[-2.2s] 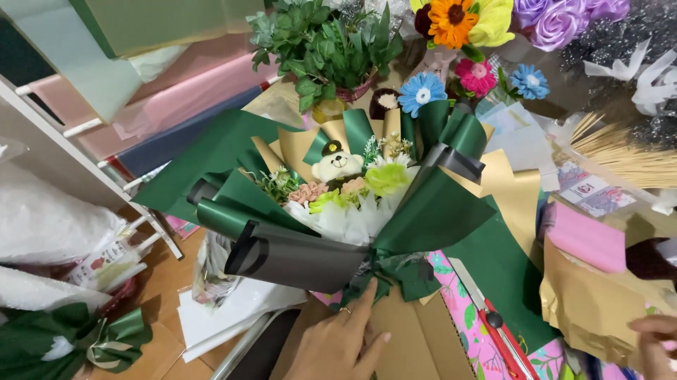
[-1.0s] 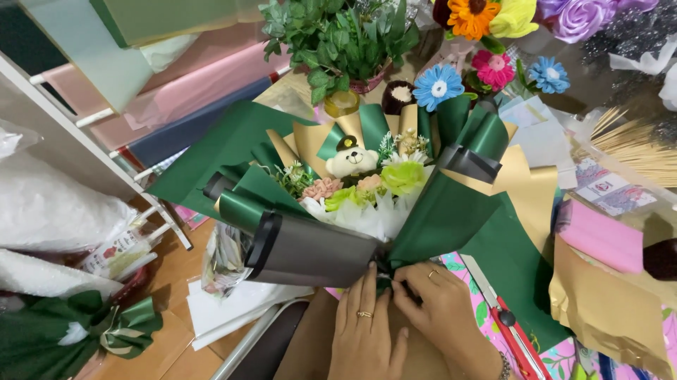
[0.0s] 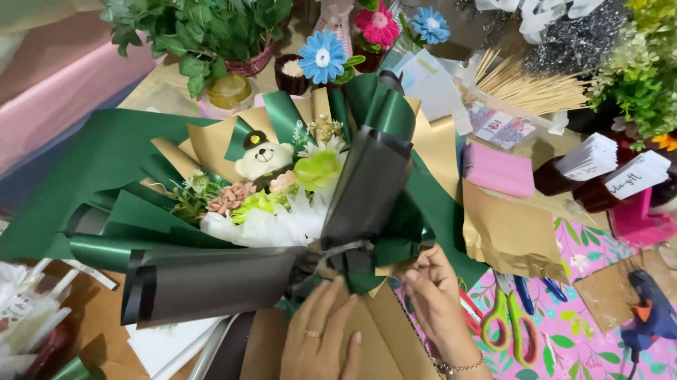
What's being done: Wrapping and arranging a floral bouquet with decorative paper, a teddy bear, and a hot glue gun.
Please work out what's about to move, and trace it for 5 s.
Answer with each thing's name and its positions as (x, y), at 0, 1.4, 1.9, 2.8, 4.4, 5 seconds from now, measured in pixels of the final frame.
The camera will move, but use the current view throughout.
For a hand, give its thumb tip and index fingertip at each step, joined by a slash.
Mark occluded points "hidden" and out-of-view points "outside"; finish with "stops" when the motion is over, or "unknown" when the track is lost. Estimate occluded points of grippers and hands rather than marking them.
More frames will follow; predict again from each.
teddy bear flower bouquet: (280, 216) (239, 203) (254, 202) (266, 213) stops
green and gold wrapping sheet: (407, 232) (519, 249) (478, 228) (442, 240) (486, 249) (446, 254)
translucent black wrapping sheet: (212, 285) (154, 267) (170, 260) (185, 265) (185, 265) (194, 266)
left hand: (354, 323)/(354, 294) (360, 301)/(336, 243) (371, 317)/(355, 258) (437, 289)/(386, 318) (451, 264)/(446, 218) (352, 288)/(357, 271)
right hand: (407, 272)/(415, 263) (549, 283)/(558, 292) (518, 288)/(531, 287) (431, 322)/(435, 322) unknown

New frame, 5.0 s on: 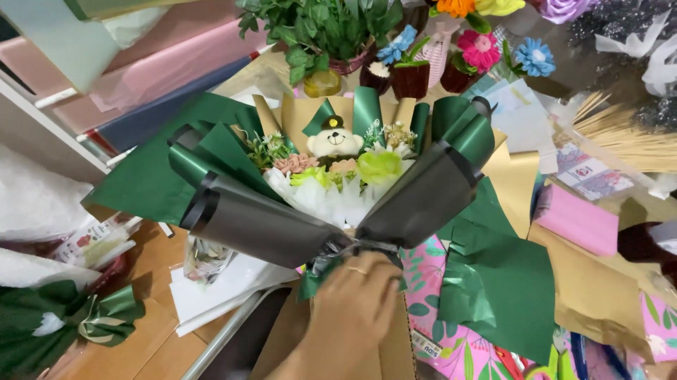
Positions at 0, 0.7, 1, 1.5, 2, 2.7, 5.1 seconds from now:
teddy bear flower bouquet: (333, 198) (332, 196) (332, 200) (334, 204) (339, 203) (346, 191) (353, 196)
translucent black wrapping sheet: (262, 227) (267, 222) (266, 222) (264, 248) (256, 289) (263, 202) (276, 203)
green-handled scissors: (555, 364) (555, 364) (555, 364) (555, 364) (555, 364) (555, 364) (427, 350)
left hand: (397, 288)/(405, 274) (354, 318)/(351, 278) (353, 316)/(349, 279) (350, 313)/(347, 282) (361, 322)/(353, 287) (352, 299)/(360, 276) (341, 257)/(353, 255)

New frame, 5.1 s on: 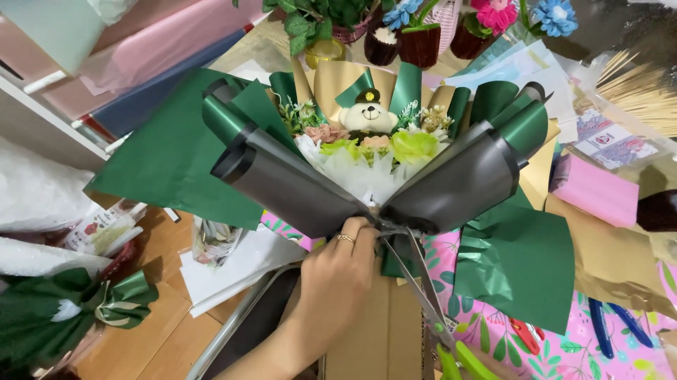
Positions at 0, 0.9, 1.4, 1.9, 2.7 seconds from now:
translucent black wrapping sheet: (286, 188) (287, 191) (290, 202) (290, 202) (286, 207)
green-handled scissors: (439, 327) (419, 322) (462, 314) (507, 306) (503, 303)
clear tape strip: hidden hidden (351, 253) (323, 255) (303, 255)
left hand: (356, 241)/(368, 238) (368, 245)/(374, 247) (334, 277)/(337, 275) (305, 269)/(308, 270) (285, 259)/(289, 261)
right hand: (455, 342)/(435, 341) (440, 370)/(423, 332) unknown

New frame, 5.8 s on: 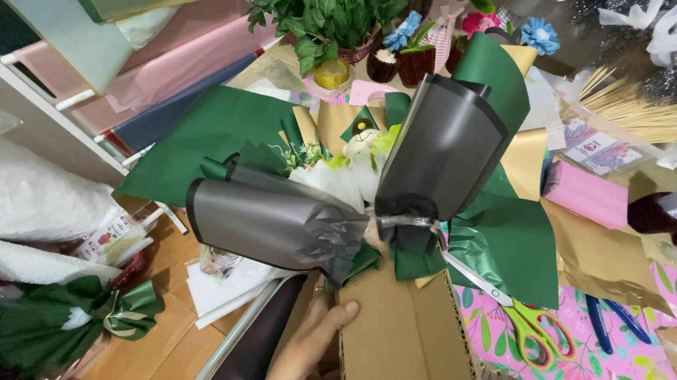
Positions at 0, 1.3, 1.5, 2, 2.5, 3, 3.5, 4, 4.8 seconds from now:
teddy bear flower bouquet: (354, 190) (354, 177) (374, 183) (376, 184) (376, 185) (375, 182) (373, 191) (338, 166) (399, 175)
translucent black wrapping sheet: (275, 227) (263, 226) (278, 214) (295, 217) (297, 217) (297, 217) (282, 227) (238, 210) (252, 211)
clear tape strip: (407, 221) (407, 221) (407, 221) (407, 221) (407, 221) (405, 226) (423, 248) (427, 233) (426, 247)
left hand: (353, 322)/(348, 279) (325, 298)/(324, 277) (350, 291)/(346, 263) (347, 290)/(336, 283) (343, 320)/(337, 321) (347, 312)/(333, 307) (349, 294)/(333, 276) (314, 279)/(326, 263) (336, 287)/(338, 259)

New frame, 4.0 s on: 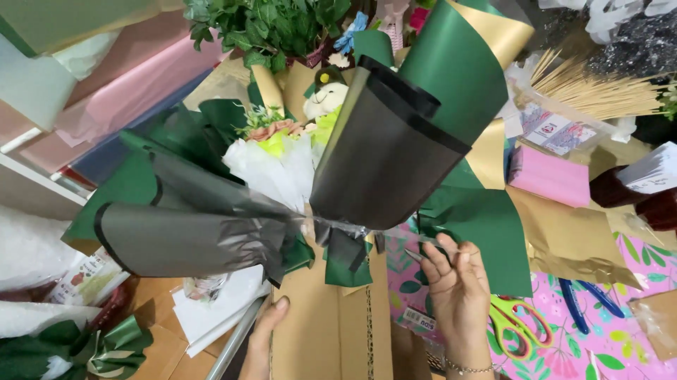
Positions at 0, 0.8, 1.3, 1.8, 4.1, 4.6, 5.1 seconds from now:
teddy bear flower bouquet: (296, 179) (360, 181) (338, 161) (358, 173) hidden hidden (359, 187)
translucent black wrapping sheet: (190, 241) (206, 239) (161, 234) (264, 224) hidden (444, 210) (567, 291)
clear tape strip: (397, 234) (399, 247) (427, 261) outside hidden hidden hidden
left hand: (281, 300)/(296, 280) (306, 305)/(309, 273) (293, 297)/(304, 267) (324, 292)/(322, 271) unknown
right hand: (464, 253)/(460, 253) (409, 259)/(409, 254) (470, 251)/(468, 244) outside (396, 286)/(384, 254) (454, 309)/(446, 285) (575, 358)/(576, 321)

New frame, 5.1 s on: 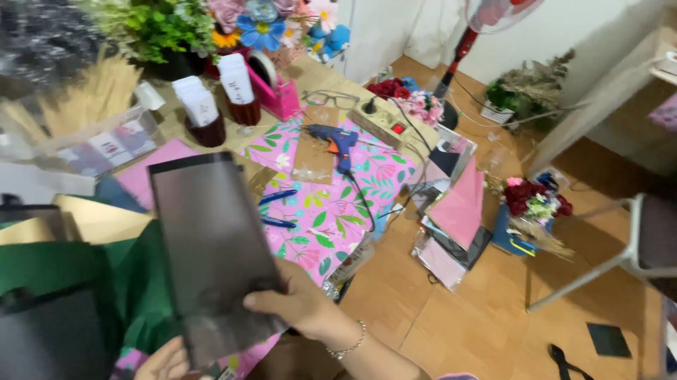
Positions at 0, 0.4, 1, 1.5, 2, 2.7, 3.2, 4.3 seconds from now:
teddy bear flower bouquet: (42, 306) (42, 306) (42, 306) outside outside outside outside outside
translucent black wrapping sheet: (215, 256) (306, 147) (129, 285) stops
left hand: outside/(179, 339) outside outside outside outside outside outside outside
right hand: (246, 301)/(234, 269) (306, 198)/(313, 168) (148, 263)/(119, 237) outside outside outside outside outside

